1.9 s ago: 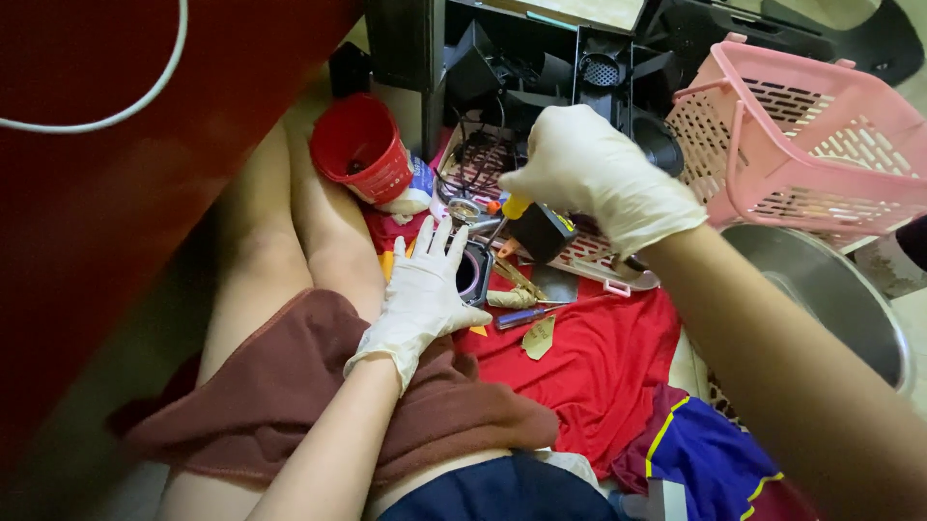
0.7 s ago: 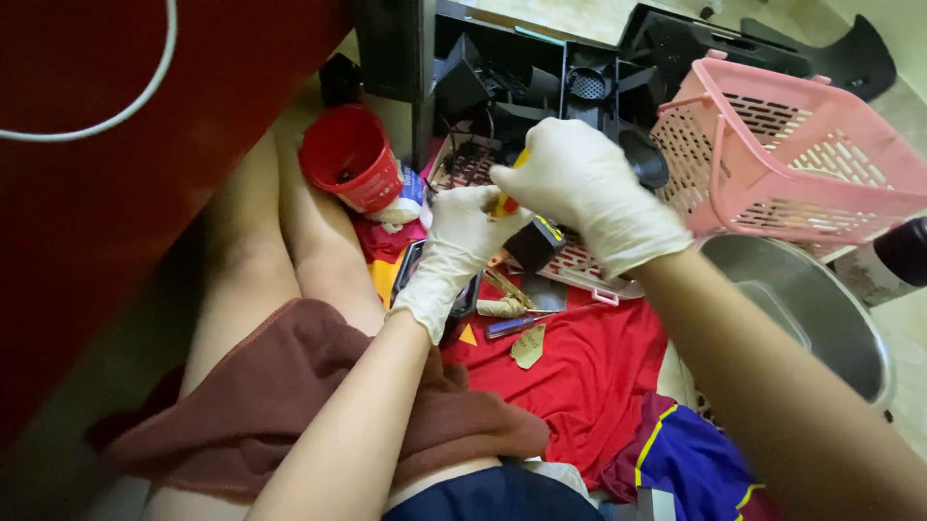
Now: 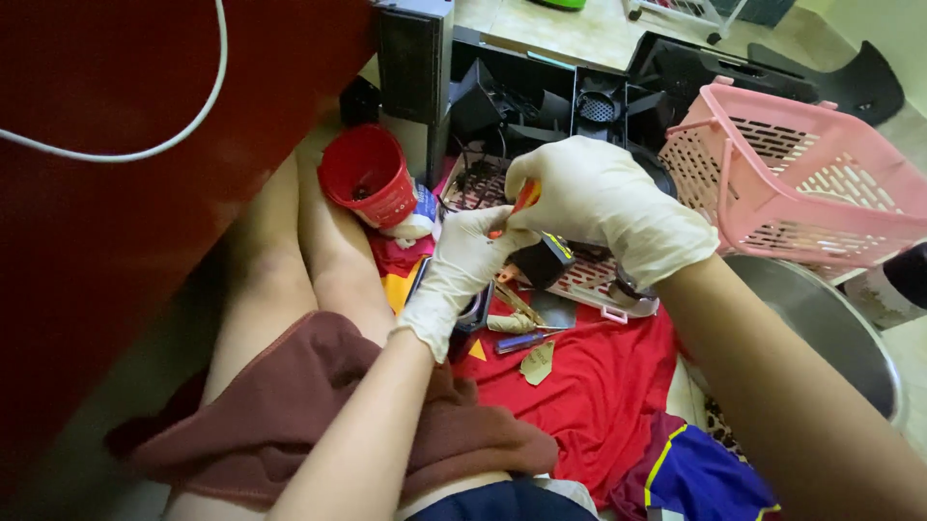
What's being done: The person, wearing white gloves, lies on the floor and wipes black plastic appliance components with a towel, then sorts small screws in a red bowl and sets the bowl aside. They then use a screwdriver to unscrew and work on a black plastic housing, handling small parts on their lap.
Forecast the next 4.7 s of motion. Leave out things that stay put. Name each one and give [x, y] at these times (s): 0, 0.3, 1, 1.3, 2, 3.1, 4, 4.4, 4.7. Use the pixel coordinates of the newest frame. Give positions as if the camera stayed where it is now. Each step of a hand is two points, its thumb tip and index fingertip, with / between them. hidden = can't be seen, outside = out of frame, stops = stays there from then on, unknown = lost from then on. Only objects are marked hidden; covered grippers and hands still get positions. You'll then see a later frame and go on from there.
yellow and red screwdriver: [521, 200] [504, 218] [516, 222] [525, 247] [512, 250] [515, 253] [507, 260] [502, 255] [518, 253]
black plastic housing with round opening: [455, 307] [455, 307] [455, 307] [458, 296] [458, 295] [460, 296] [445, 275] stops
left hand: [530, 237]/[528, 216] [527, 229]/[515, 208] [520, 287]/[485, 188] [483, 355]/[462, 249] [471, 352]/[466, 247] [468, 351]/[464, 251] [516, 309]/[490, 258] [509, 285]/[505, 274] [522, 279]/[521, 278]
right hand: [509, 220]/[519, 196] [503, 212]/[515, 202] [511, 197]/[535, 192] [519, 220]/[543, 218] [498, 218]/[524, 217] [499, 225]/[525, 226] [499, 236]/[531, 231] [480, 243]/[507, 221] [508, 255]/[526, 211]

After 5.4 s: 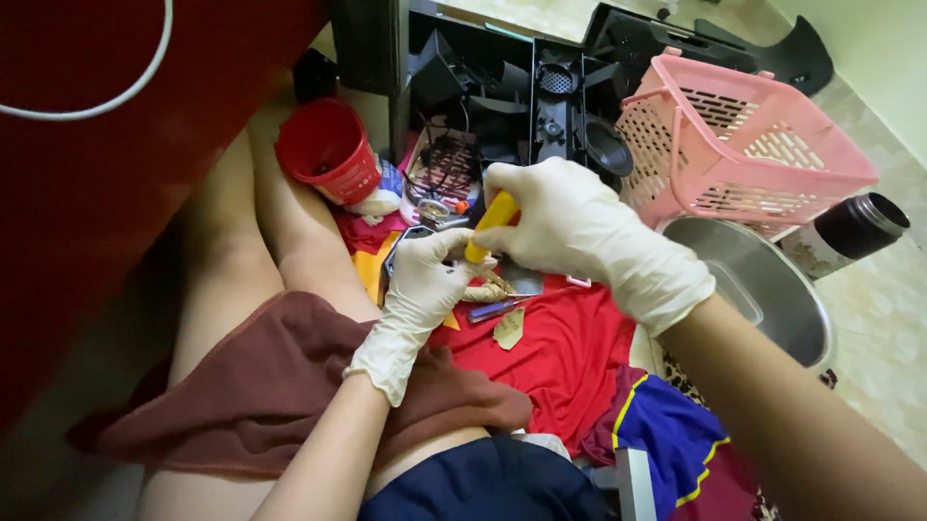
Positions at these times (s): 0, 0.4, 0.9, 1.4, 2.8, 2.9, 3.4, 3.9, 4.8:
yellow and red screwdriver: [485, 236] [472, 229] [481, 236] [490, 240] [486, 228] [482, 227] [482, 222] [465, 239] [474, 232]
left hand: [486, 265]/[487, 246] [474, 255]/[475, 237] [502, 245]/[498, 224] [514, 257]/[501, 238] [502, 252]/[492, 225] [490, 253]/[484, 220] [491, 244]/[496, 223] [483, 252]/[473, 236] [473, 258]/[465, 243]
right hand: [483, 245]/[495, 210] [460, 225]/[504, 210] [475, 196]/[525, 214] [482, 226]/[505, 219] [490, 245]/[488, 214] [490, 242]/[479, 203] [468, 247]/[473, 197] [453, 228]/[496, 221] [465, 229]/[498, 200]

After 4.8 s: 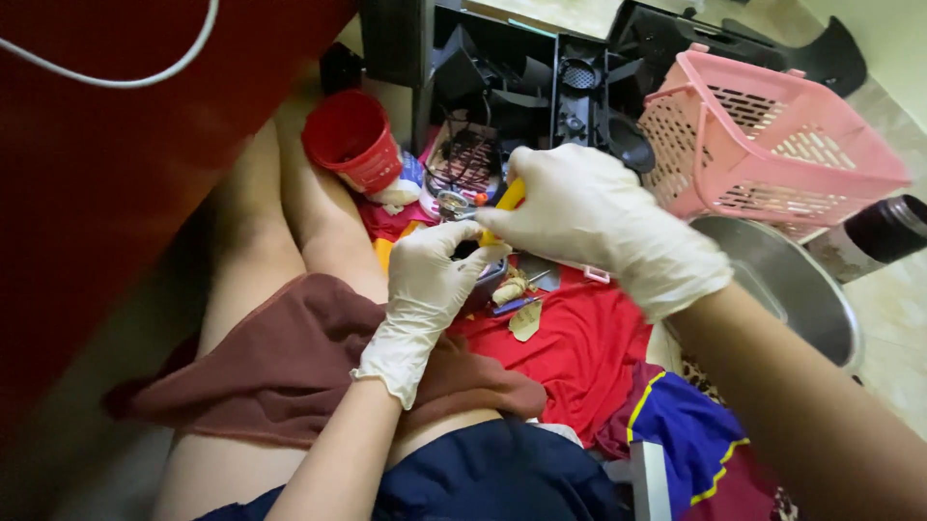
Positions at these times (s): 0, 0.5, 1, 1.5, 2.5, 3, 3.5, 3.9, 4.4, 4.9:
yellow and red screwdriver: [497, 224] [482, 229] [482, 232] [495, 225] [494, 217] [502, 161] [498, 161] [511, 168] [496, 161] [489, 168]
left hand: [495, 251]/[487, 235] [504, 253]/[481, 221] [499, 253]/[484, 241] [501, 249]/[493, 234] [466, 313]/[427, 228] [455, 303]/[427, 243] [458, 310]/[424, 243] [458, 311]/[424, 246] [470, 293]/[429, 240] [480, 215]/[479, 208]
right hand: [489, 220]/[520, 193] [463, 203]/[519, 200] [467, 211]/[486, 199] [498, 224]/[495, 191] [481, 184]/[507, 182] [507, 112]/[535, 120] [496, 122]/[516, 120] [513, 138]/[533, 134] [501, 158]/[499, 139] [490, 170]/[484, 131]

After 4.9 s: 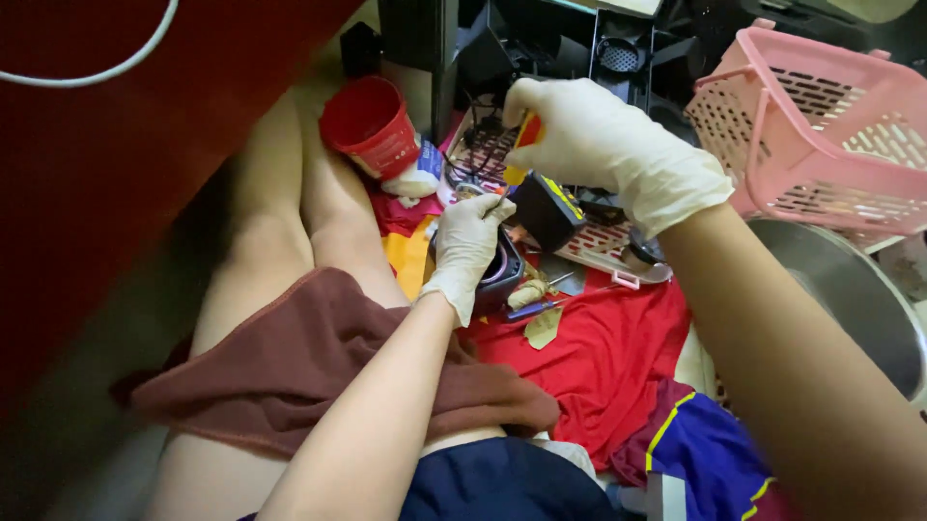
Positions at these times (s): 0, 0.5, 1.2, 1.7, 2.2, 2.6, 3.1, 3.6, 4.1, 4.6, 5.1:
left hand: [508, 211]/[507, 203] [501, 210]/[508, 208] [510, 212]/[511, 208] [503, 216]/[511, 218] [503, 218]/[511, 219] [505, 218]/[512, 222] [503, 217]/[513, 223] [505, 215]/[510, 216] [513, 217]/[511, 215] [504, 217]/[512, 223] [501, 218]/[513, 223]
right hand: [522, 163]/[517, 122] [536, 156]/[517, 124] [510, 131]/[553, 122] [508, 135]/[547, 122] [508, 160]/[513, 107] [504, 144]/[509, 96] [509, 147]/[528, 119] [505, 121]/[524, 110] [516, 114]/[556, 102] [505, 148]/[507, 112] [491, 146]/[534, 116]

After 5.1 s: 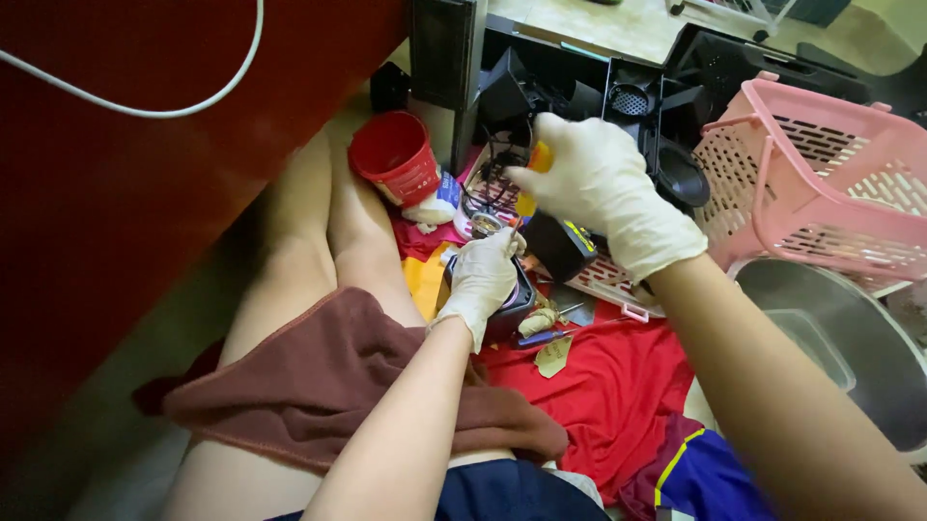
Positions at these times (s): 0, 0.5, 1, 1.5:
left hand: [514, 245]/[525, 250] [533, 266]/[526, 252] [515, 250]/[518, 246] [514, 251]/[522, 248]
right hand: [510, 179]/[551, 153] [526, 169]/[566, 177] [532, 203]/[541, 165] [524, 181]/[542, 159]

